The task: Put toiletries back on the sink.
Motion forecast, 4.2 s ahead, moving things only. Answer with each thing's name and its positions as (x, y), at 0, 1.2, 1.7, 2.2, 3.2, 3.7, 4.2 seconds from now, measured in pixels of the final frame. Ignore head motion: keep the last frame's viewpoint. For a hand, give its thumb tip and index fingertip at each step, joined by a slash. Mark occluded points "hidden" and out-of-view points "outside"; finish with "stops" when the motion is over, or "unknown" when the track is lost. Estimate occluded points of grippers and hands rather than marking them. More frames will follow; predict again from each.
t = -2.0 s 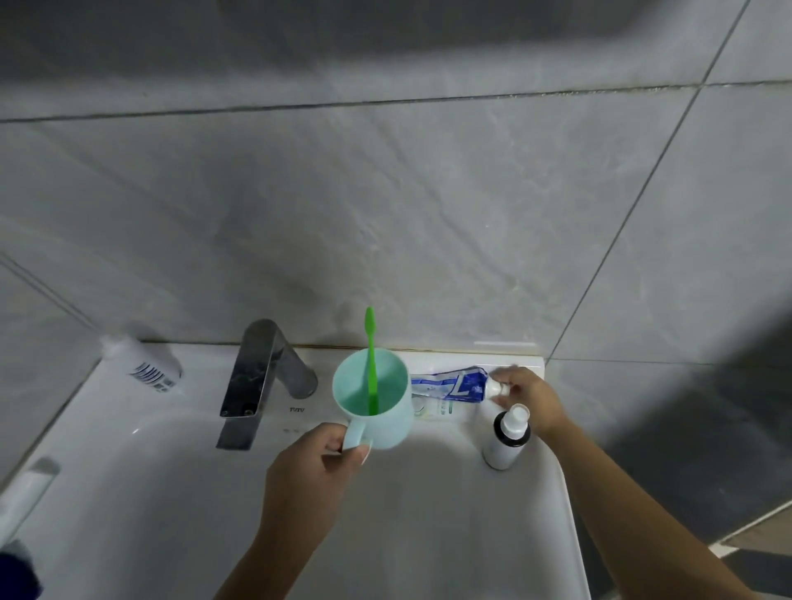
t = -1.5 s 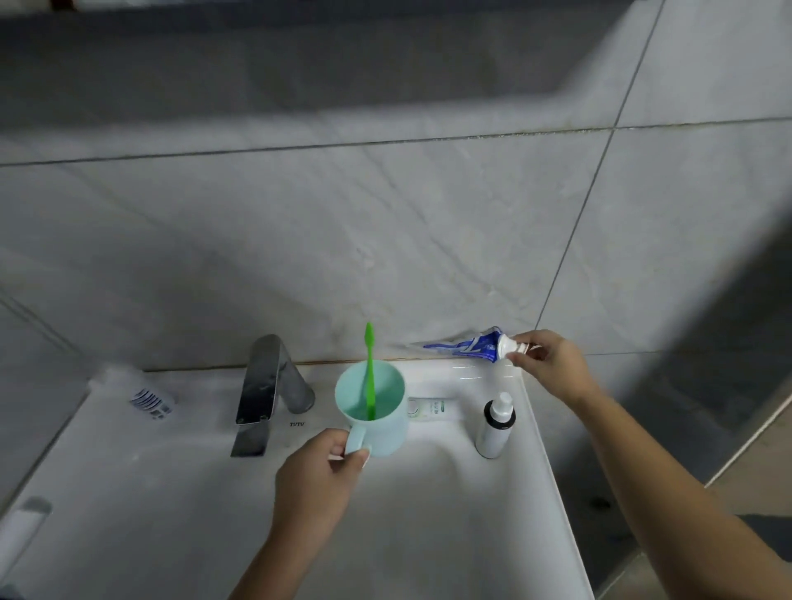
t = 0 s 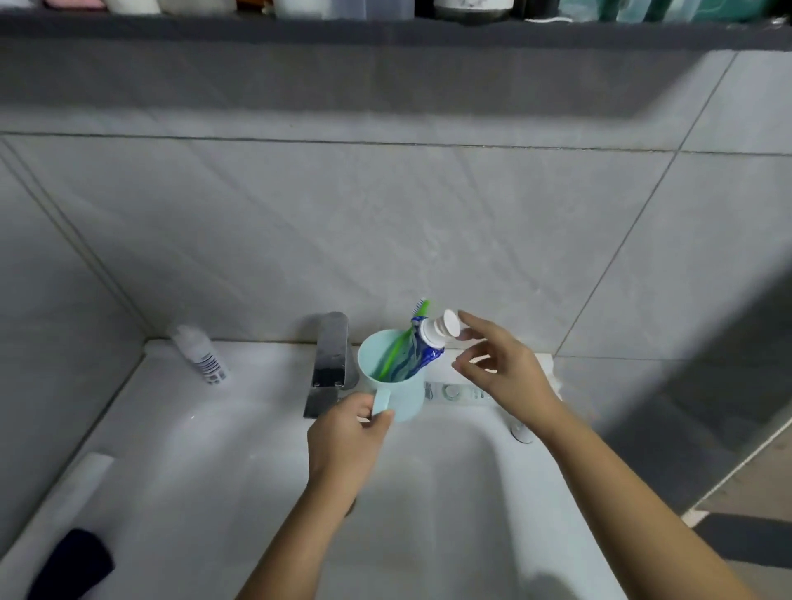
mint green cup: (391, 375) (375, 374) (404, 368) (429, 377) (448, 358) (493, 367) (488, 373)
green toothbrush: (402, 341) (387, 344) (409, 349) (436, 333) (479, 306) (533, 322) (538, 326)
blue toothpaste tube: (421, 346) (405, 344) (433, 353) (472, 378) (477, 337) (535, 343) (540, 348)
white and green toothpaste tube: (455, 393) (451, 365) (502, 302) (437, 362) (453, 328) (513, 333) (518, 334)
left hand: (387, 407)/(385, 406) (375, 406)/(369, 403) (393, 399)/(390, 402) (410, 407)/(403, 409) (427, 383)/(427, 388) (492, 387)/(488, 388) (492, 404)/(485, 394)
right hand: (457, 362)/(456, 316) (465, 392)/(465, 361) (534, 342)/(529, 298) (453, 348)/(431, 332) (501, 316)/(501, 291) (609, 381)/(612, 365) (585, 410)/(592, 389)

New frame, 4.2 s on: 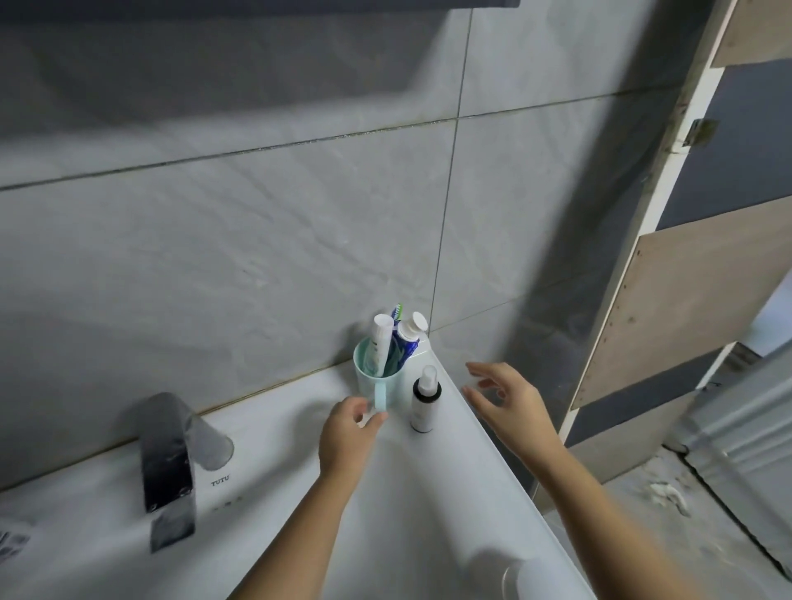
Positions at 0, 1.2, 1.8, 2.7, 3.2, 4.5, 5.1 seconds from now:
dark spray bottle with white label: (424, 401) (377, 410) hidden hidden hidden hidden hidden
left hand: (383, 415)/(373, 407) (222, 541)/(200, 505) unknown
right hand: (462, 390)/(462, 366) (369, 408)/(379, 375) unknown

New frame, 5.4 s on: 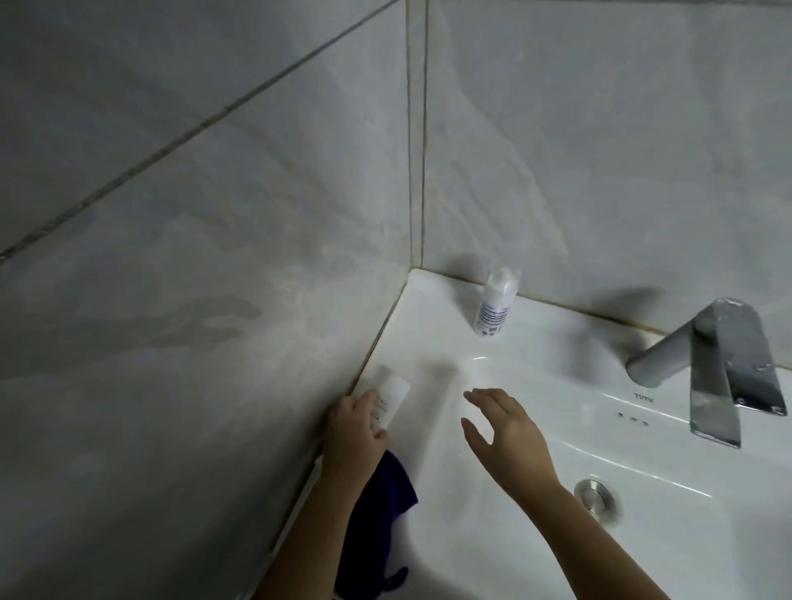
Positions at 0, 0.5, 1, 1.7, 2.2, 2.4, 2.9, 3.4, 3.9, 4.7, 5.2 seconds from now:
white bottle with blue stripes and clear cap: (496, 302) (496, 302) (497, 295) (606, 324) (600, 329) stops
white cream tube with orange print: (382, 406) (423, 363) (408, 371) (408, 371) (408, 371) (408, 371) (408, 371) (445, 330) (527, 300) (527, 306) (525, 310)
left hand: (380, 424)/(371, 386) (415, 386)/(412, 352) (414, 411)/(406, 377) (441, 414)/(431, 381) (446, 418)/(433, 389) (434, 424)/(421, 397) (369, 460)/(352, 430) (385, 451)/(370, 417) (422, 431)/(411, 401) (404, 456)/(393, 421) (481, 505)/(474, 466)
right hand: (466, 428)/(466, 399) (508, 383)/(514, 352) (488, 288)/(514, 260) (599, 311)/(633, 291) (594, 319)/(622, 300) (598, 330)/(646, 300) (412, 403)/(399, 374) (450, 338)/(449, 325) (521, 312)/(531, 304) (519, 331)/(539, 316) (591, 507)/(601, 478)

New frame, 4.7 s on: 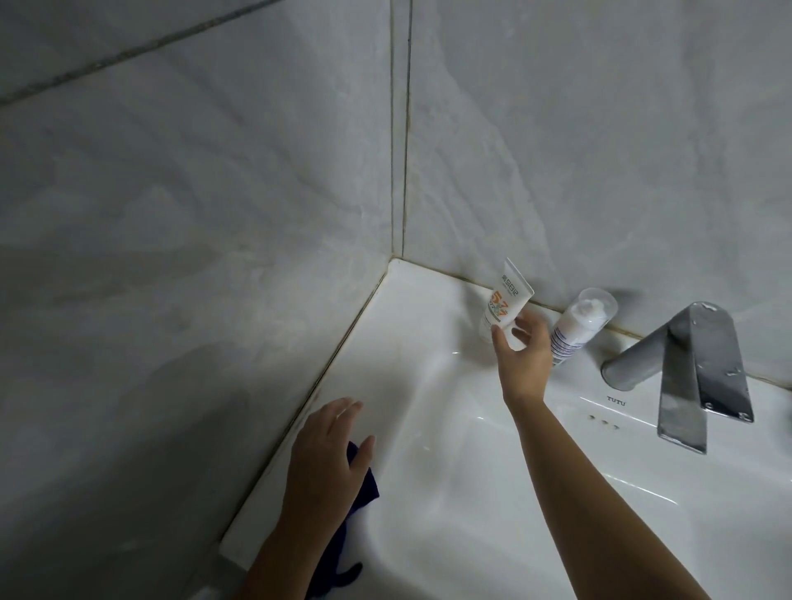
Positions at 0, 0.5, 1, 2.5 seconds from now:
left hand: (366, 449)/(357, 412) (440, 502)/(436, 462) outside (717, 532)/(725, 480)
right hand: (494, 326)/(515, 312) (553, 508)/(565, 479) outside outside

